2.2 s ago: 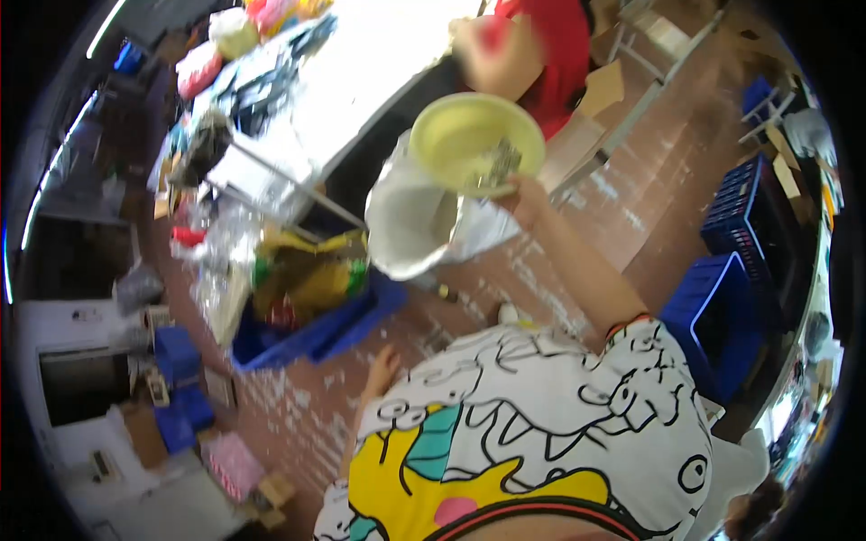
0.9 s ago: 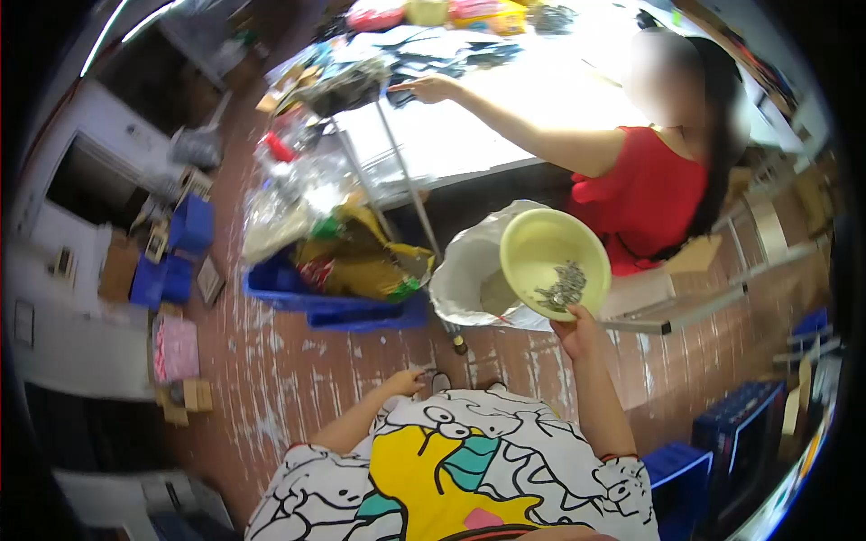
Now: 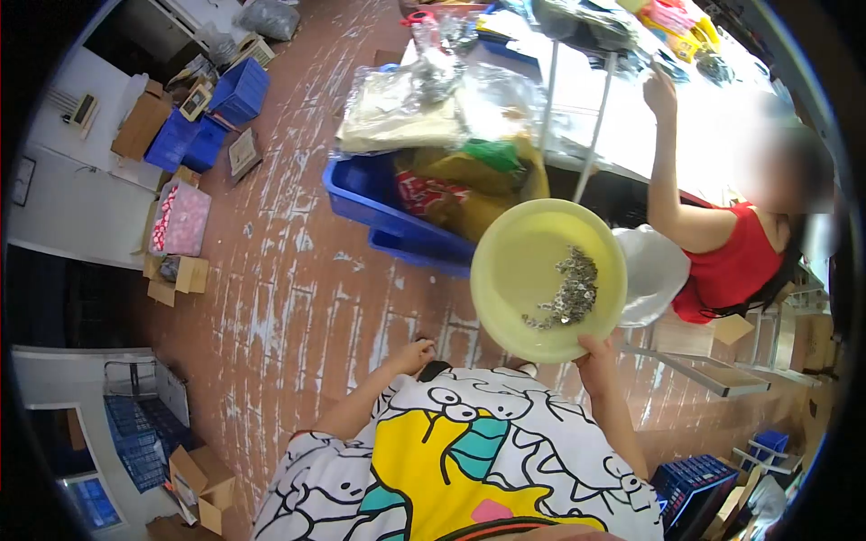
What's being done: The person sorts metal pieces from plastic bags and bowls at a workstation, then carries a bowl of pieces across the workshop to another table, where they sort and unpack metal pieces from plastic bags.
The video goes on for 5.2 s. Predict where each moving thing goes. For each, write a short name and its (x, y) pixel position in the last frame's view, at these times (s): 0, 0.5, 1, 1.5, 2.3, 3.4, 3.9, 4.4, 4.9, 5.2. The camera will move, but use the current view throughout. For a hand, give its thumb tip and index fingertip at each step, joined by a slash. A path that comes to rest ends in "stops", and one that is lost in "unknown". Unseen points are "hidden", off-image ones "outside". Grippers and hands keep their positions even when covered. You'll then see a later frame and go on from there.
yellow plastic bowl: (548, 280) (295, 225) (258, 167) (251, 128) (318, 85) (328, 76) (330, 74) (352, 78) (382, 62) (385, 53)
bulging clear bag of metal pieces: (433, 78) (433, 78) (433, 78) (437, 63) (439, 90) (436, 57) (450, 68) (439, 58) (415, 32) (414, 24)
bunch of small metal pieces: (571, 289) (332, 229) (284, 166) (272, 133) (339, 98) (342, 92) (346, 91) (366, 96) (391, 83) (390, 78)
left hand: (433, 354)/(432, 343) (270, 264)/(283, 258) (239, 210)/(246, 207) (231, 161)/(241, 160) (289, 112)/(298, 116) (310, 93)/(318, 96) (309, 95)/(316, 99) (333, 94)/(342, 98) (375, 69)/(384, 81) (375, 60)/(388, 66)
right hand: (584, 334)/(586, 313) (350, 257)/(357, 242) (292, 148)/(315, 145) (417, 64)/(459, 61) (444, 95)/(457, 90) (454, 66)/(457, 64) (473, 78)/(466, 68) (469, 63)/(465, 55) (440, 57)/(444, 45) (439, 52)/(444, 41)

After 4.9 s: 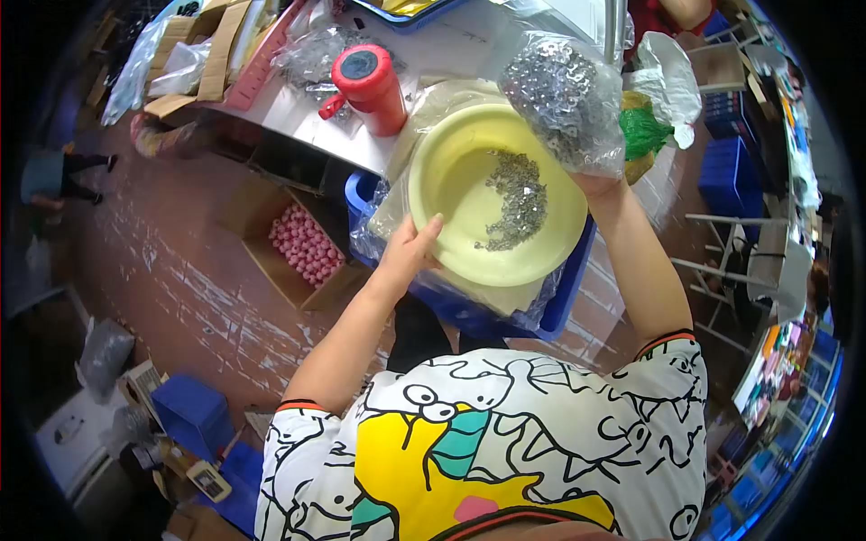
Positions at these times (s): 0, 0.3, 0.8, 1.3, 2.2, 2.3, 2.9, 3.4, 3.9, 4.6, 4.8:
bulging clear bag of metal pieces: (562, 97) (546, 88) (522, 85) (502, 122) (502, 47) (490, 50) stops
red flask with black top: (369, 89) (369, 89) (369, 89) (369, 89) (369, 89) (369, 89) (369, 89) (376, 86) (380, 74) (442, 23) (441, 21)
bunch of small metal pieces: (517, 200) (496, 198) stops
left hand: (438, 216)/(441, 210) (401, 210)/(397, 192) (398, 142)/(410, 124) (437, 137)/(445, 138) (295, 70)/(296, 53) (295, 72)/(298, 64) (292, 112)/(290, 88) (372, 145)/(340, 89) (382, 120)/(359, 81) (304, 71)/(278, 56) (308, 85)/(309, 80)
right hand: (606, 105)/(574, 78) (591, 97)/(560, 70) (541, 82)/(511, 62) (493, 141)/(479, 123) (523, 47)/(530, 50) (512, 44)/(519, 51) (300, 29)/(315, 21) (420, 101)/(413, 50) (361, 111)/(373, 64) (417, 35)/(443, 12) (417, 35)/(445, 11)

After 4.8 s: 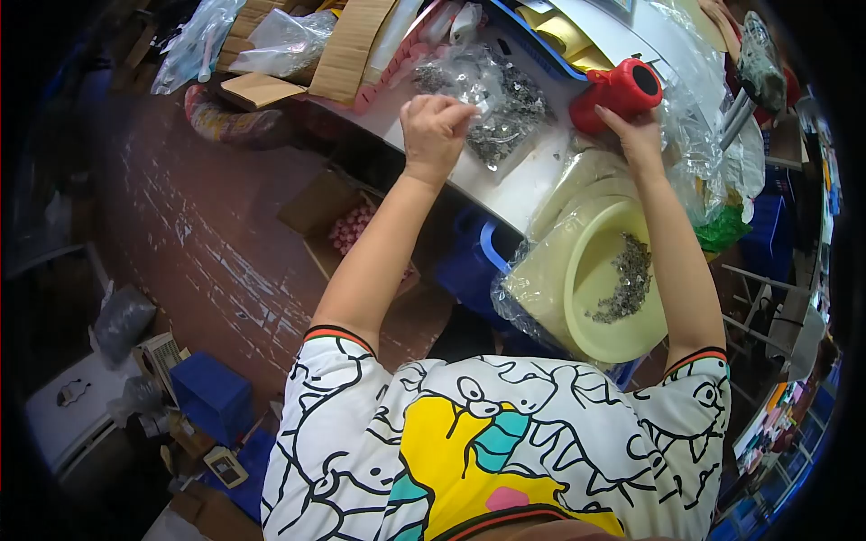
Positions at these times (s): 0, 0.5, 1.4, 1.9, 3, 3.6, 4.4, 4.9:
small clear bag of metal pieces: (467, 84) (476, 105) (548, 145) (546, 183) (590, 147) (577, 131) stops
large clear zip bag of metal pieces: (503, 116) (503, 116) (503, 116) (503, 116) (477, 105) (495, 115) (495, 92) (490, 102)
left hand: (470, 117)/(475, 114) (489, 151)/(494, 150) (538, 153)/(532, 126) (517, 191)/(539, 176) (468, 160)/(470, 157) (486, 72)/(492, 65) (464, 42)/(465, 34) (474, 58)/(471, 55)
right hand: (600, 106)/(623, 84) (495, 109)/(527, 89) (594, 150)/(585, 144) (589, 197)/(580, 188) (605, 146)/(601, 146) (532, 128)/(522, 107) (561, 121)/(558, 114) (532, 104)/(549, 102)

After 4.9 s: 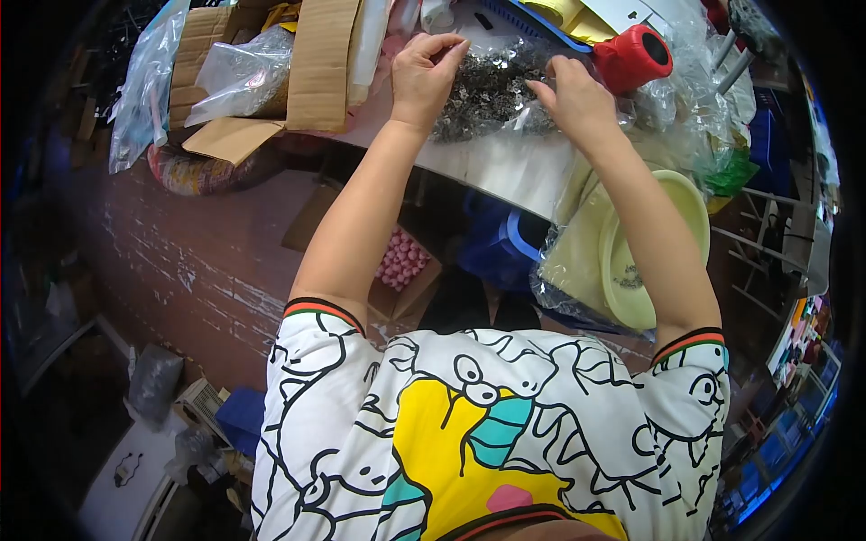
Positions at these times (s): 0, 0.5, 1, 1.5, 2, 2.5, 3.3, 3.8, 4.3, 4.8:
yellow plastic bowl: (649, 249) (649, 249) (649, 249) (649, 249) (649, 249) (649, 249) (605, 233) (593, 229) (624, 207) (649, 216)
bunch of small metal pieces: (643, 261) (643, 261) (643, 261) (643, 261) (643, 261) (643, 261) (621, 235) (610, 222) (649, 201) (651, 201)
left hand: (465, 47)/(460, 43) (446, 48)/(442, 42) (482, 41)/(485, 38) (485, 35)/(489, 22) (517, 98)/(516, 75) (471, 142)/(478, 126) (443, 63)/(435, 54) (436, 62)/(431, 58) (453, 108)/(435, 83) (431, 128)/(402, 111)
right hand: (537, 86)/(553, 79) (552, 74)/(555, 68) (564, 72)/(560, 66) (536, 112)/(502, 78) (558, 131)/(540, 119) (703, 285)/(704, 279) (689, 242)/(686, 209) (669, 245)/(667, 219) (681, 246)/(692, 232) (708, 158)/(725, 144)

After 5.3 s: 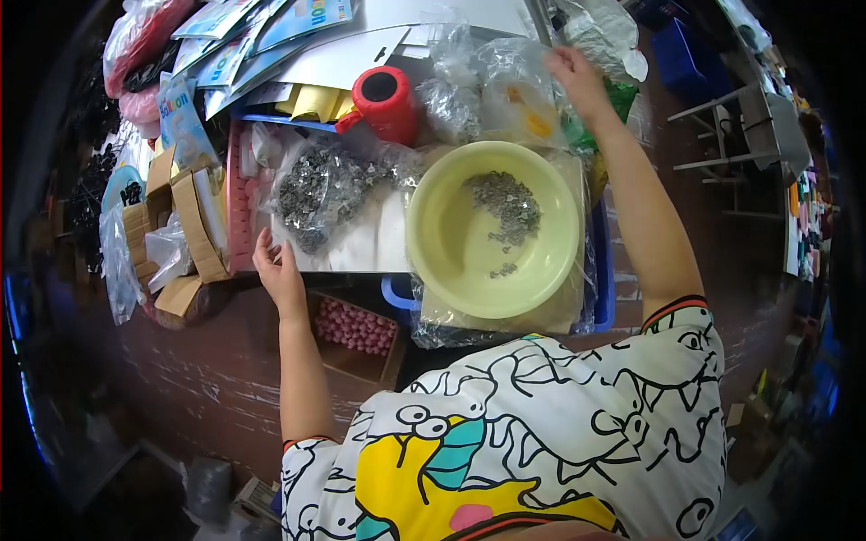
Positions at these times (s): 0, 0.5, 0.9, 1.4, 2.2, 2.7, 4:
yellow plastic bowl: (492, 230) (492, 230) (492, 230) (492, 230) (492, 230) (493, 219) (489, 212)
bunch of small metal pieces: (507, 207) (507, 207) (507, 207) (480, 185) (500, 200) (483, 185) (468, 185)
left hand: (286, 242)/(268, 228) (304, 243)/(283, 228) (286, 250)/(274, 246) (284, 232)/(287, 230) (367, 254)/(360, 233) (438, 265)/(430, 225) (275, 185)/(273, 183)
right hand: (543, 59)/(552, 46) (562, 70)/(577, 45) (504, 223)/(519, 176) (486, 199)/(488, 168) (509, 213)/(547, 198) (481, 197)/(532, 177) (465, 189)/(466, 166)

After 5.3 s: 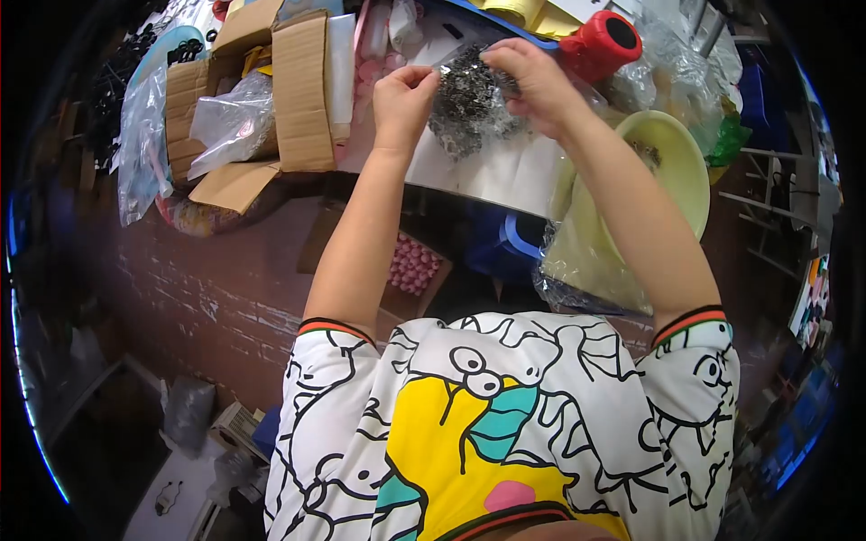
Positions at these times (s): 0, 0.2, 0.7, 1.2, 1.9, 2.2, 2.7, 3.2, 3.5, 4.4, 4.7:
yellow plastic bowl: (658, 184) (658, 184) (658, 184) (658, 184) (658, 184) (655, 194) stops
large clear zip bag of metal pieces: (474, 97) (465, 104) (469, 99) (459, 86) stops
bunch of small metal pieces: (647, 157) (647, 157) (647, 157) (647, 157) (647, 157) (654, 194) (666, 205) (656, 194) (637, 185) (644, 185) (684, 183)
left hand: (437, 75)/(433, 76) (436, 70)/(434, 71) (434, 68)/(429, 69) (417, 48)/(415, 48) (528, 156)/(525, 130) (617, 211)/(602, 178) (612, 206)/(605, 189) (608, 206)/(600, 193) (611, 207)/(604, 190) (582, 200)/(572, 160) (462, 127)/(439, 94)
right hand: (487, 55)/(487, 54) (455, 60)/(471, 51) (478, 62)/(460, 47) (514, 102)/(507, 94) (670, 208)/(681, 194) (653, 175)/(662, 159) (690, 221)/(692, 191) (643, 198)/(664, 168) (610, 200)/(631, 145) (629, 176)/(633, 161) (671, 163)/(672, 162)

